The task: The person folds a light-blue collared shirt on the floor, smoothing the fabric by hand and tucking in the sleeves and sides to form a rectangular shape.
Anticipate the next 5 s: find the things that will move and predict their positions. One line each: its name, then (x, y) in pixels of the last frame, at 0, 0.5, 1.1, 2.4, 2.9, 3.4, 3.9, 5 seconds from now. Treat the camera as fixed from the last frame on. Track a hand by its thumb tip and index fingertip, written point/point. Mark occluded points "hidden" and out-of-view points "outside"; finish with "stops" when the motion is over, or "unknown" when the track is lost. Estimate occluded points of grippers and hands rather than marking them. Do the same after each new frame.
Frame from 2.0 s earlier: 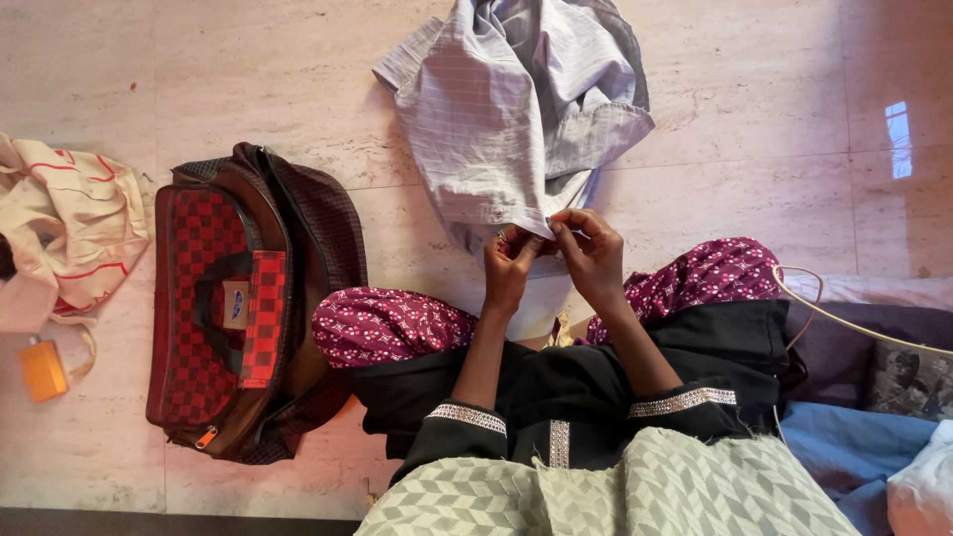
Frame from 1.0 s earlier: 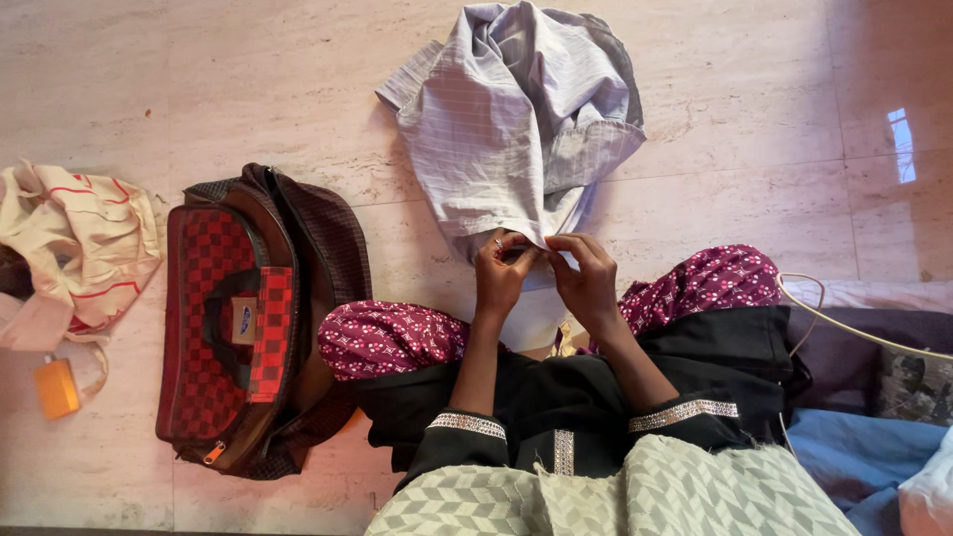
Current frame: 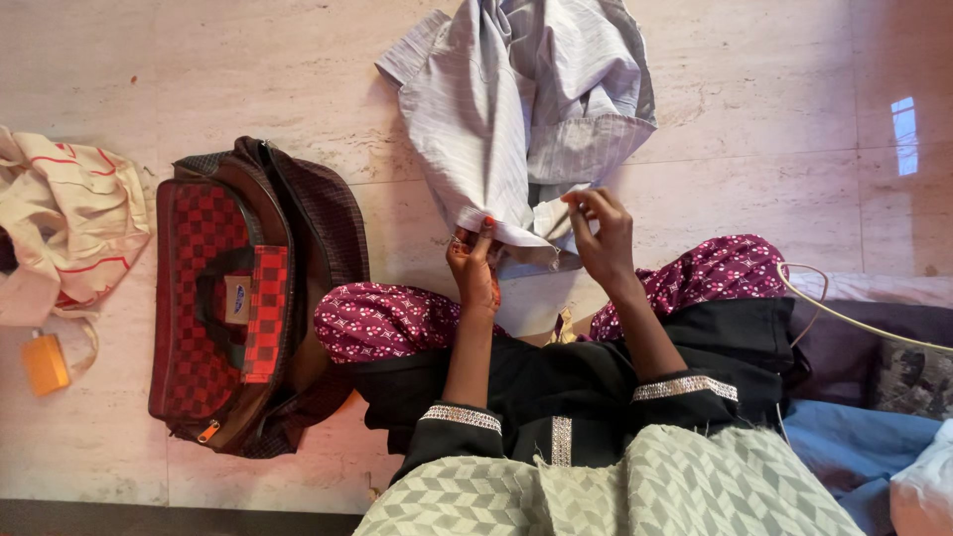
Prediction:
left hand: (489, 222)/(485, 215) (524, 242)/(522, 246) (500, 186)/(483, 175) (549, 219)/(543, 215) (547, 234)/(549, 221) (542, 229)/(542, 218) (543, 235)/(546, 217) (504, 230)/(499, 225)
right hand: (574, 203)/(566, 197) (559, 214)/(558, 209) (592, 127)/(597, 129) (559, 217)/(558, 209) (558, 223)/(559, 215) (550, 244)/(553, 223) (559, 236)/(557, 224) (557, 189)/(552, 163)

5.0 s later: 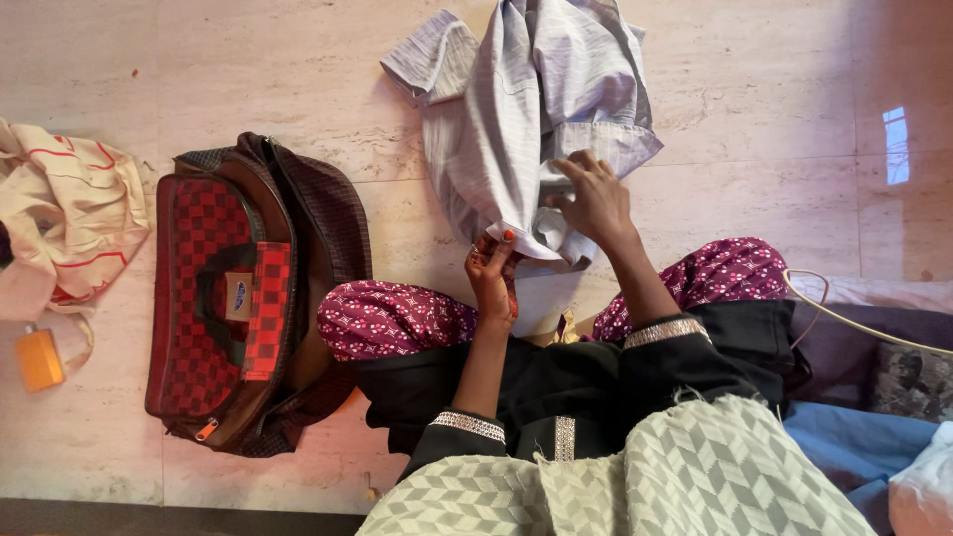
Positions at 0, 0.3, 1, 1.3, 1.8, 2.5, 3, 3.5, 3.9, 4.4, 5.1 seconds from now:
left hand: (509, 234)/(505, 229) (508, 248)/(506, 242) (507, 236)/(507, 231) (513, 236)/(511, 228) (521, 240)/(518, 238) (514, 245)/(511, 241) (546, 217)/(546, 222) (546, 235)/(548, 226) (548, 238)/(548, 231) (542, 242)/(548, 237) (493, 227)/(491, 223)
right hand: (562, 196)/(557, 170) (583, 105)/(581, 96) (542, 187)/(545, 181) (536, 202)/(542, 198) (519, 201)/(521, 193) (539, 190)/(537, 189) (558, 220)/(560, 213) (559, 226)/(562, 220) (560, 231)/(561, 223) (556, 245)/(555, 230) (554, 256)/(549, 248)

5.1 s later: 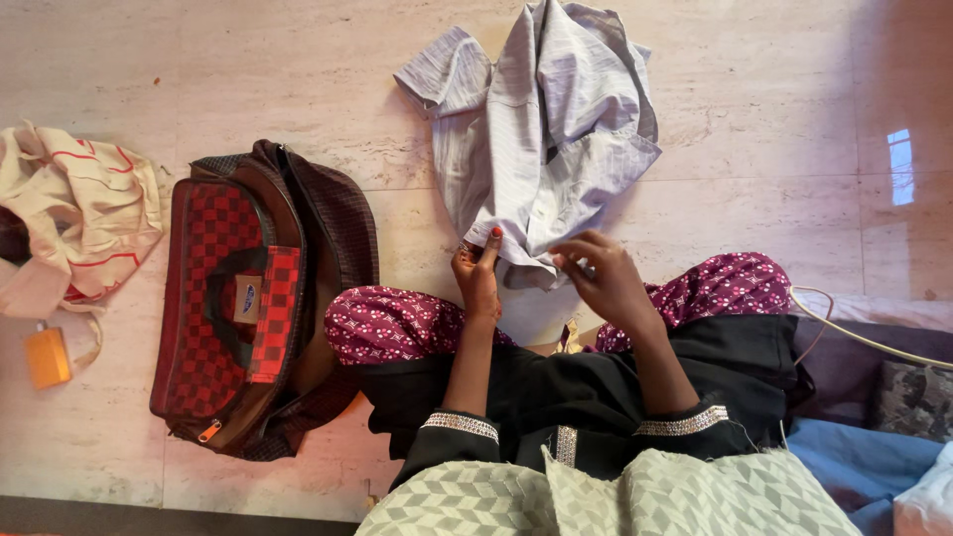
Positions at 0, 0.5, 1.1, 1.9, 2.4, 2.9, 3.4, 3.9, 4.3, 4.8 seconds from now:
left hand: (496, 233)/(494, 230) (507, 237)/(506, 234) (512, 235)/(519, 227) (537, 228)/(533, 226) (542, 230)/(539, 225) (543, 236)/(541, 229) (544, 244)/(547, 231) (553, 238)/(550, 233) (547, 246)/(553, 238) (549, 246)/(554, 231)
right hand: (556, 262)/(550, 254) (540, 239)/(537, 241) (539, 257)/(548, 254) (549, 224)/(555, 215) (551, 226)/(557, 217) (557, 223)/(559, 214) (561, 233)/(559, 223) (556, 257)/(551, 232) (562, 244)/(563, 230) (573, 238)/(565, 232)

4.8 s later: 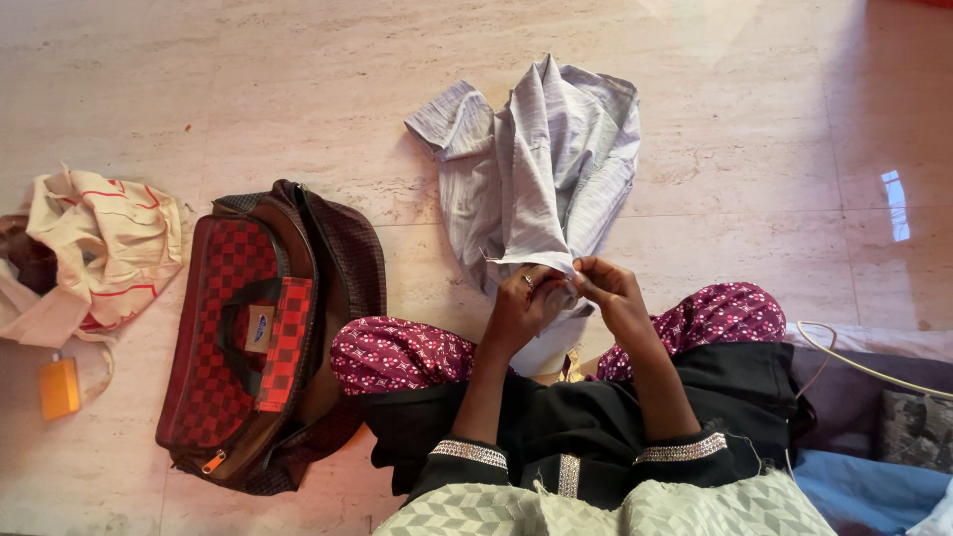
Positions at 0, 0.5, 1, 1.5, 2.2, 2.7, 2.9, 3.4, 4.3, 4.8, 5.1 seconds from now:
light-blue collared shirt: (533, 179) (537, 178) (541, 180) (542, 175) (534, 174) (549, 192) (600, 115) (625, 137) (598, 151) (595, 156) (573, 147)
left hand: (553, 284)/(558, 270) (558, 281)/(560, 263) (596, 331)/(589, 313) (580, 335)/(553, 289) (524, 283)/(520, 273) (503, 229)/(489, 203) (465, 123)/(414, 88) (469, 187)/(454, 180) (475, 246)/(434, 248) (439, 170)/(425, 171) (403, 139)/(360, 119)
right hand: (576, 278)/(569, 273) (578, 261)/(574, 255) (581, 224)/(595, 183) (567, 293)/(578, 257) (593, 248)/(592, 243) (624, 169)/(619, 160) (731, 52)/(731, 24) (613, 243)/(625, 228) (570, 272)/(578, 269) (561, 272)/(584, 291) (546, 291)/(570, 286)

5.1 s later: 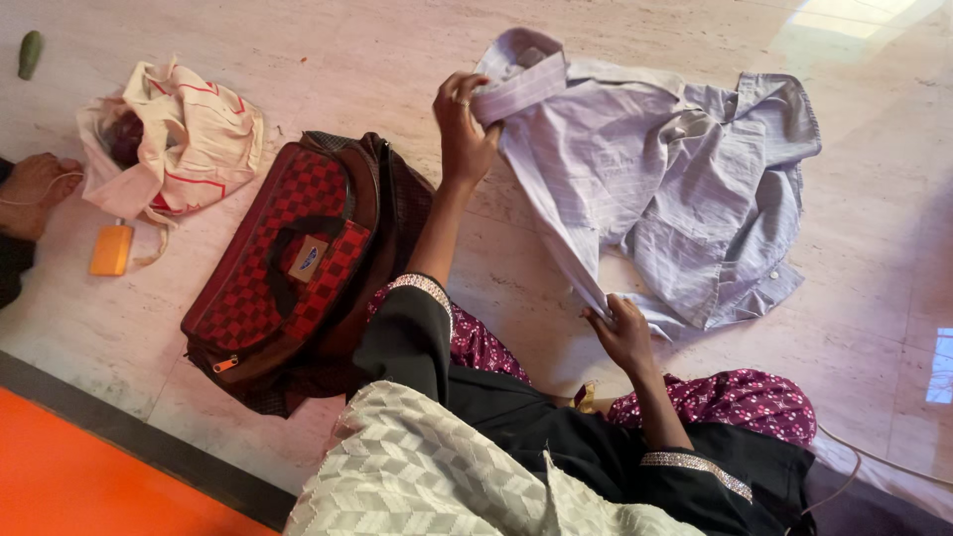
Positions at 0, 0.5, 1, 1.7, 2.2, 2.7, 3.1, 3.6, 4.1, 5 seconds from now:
light-blue collared shirt: (663, 186) (647, 194) (642, 199) (643, 203) (645, 202) (639, 207) (637, 210) (638, 214) (631, 222) (628, 228)
left hand: (509, 125)/(481, 92) (568, 276)/(573, 296) (551, 273)/(552, 268) (558, 277)/(550, 267) (570, 287)/(586, 309) (559, 303)/(558, 300) (544, 288)/(546, 284) (535, 272)/(535, 271) (482, 254)/(475, 253) (503, 257)/(496, 258)
right hand: (584, 311)/(607, 314) (562, 326)/(566, 317) (572, 335)/(585, 312) (559, 343)/(579, 338) (588, 308)/(575, 314) (576, 307)/(591, 293) (634, 306)/(683, 295) (634, 320)/(658, 308) (691, 331)/(740, 329) (690, 319)/(693, 320)

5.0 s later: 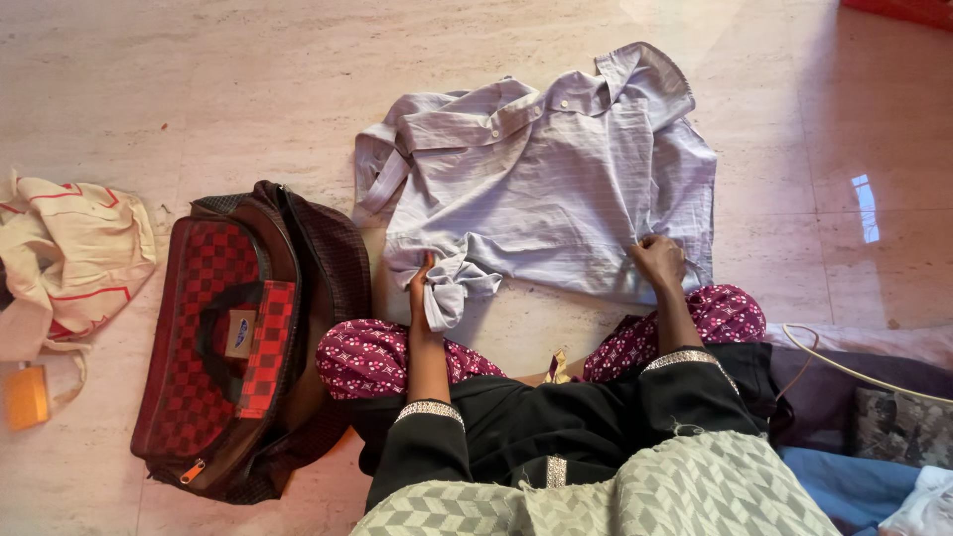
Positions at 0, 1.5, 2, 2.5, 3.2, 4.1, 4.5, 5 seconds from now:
light-blue collared shirt: (548, 186) (530, 68) (551, 115) (554, 164) (547, 166) (557, 180) (559, 177) (551, 187)
left hand: (438, 261)/(434, 262) (315, 72)/(303, 79) (397, 220)/(376, 208) (446, 299)/(401, 239) (468, 309)/(443, 259) (439, 258)/(415, 237) (431, 265)/(406, 239) (420, 252)/(396, 233)
right hand: (635, 251)/(639, 250) outside (723, 182)/(739, 169) (675, 245)/(680, 209) (583, 240)/(603, 207) (576, 252)/(589, 217) (637, 231)/(665, 212) (636, 246)/(655, 241)

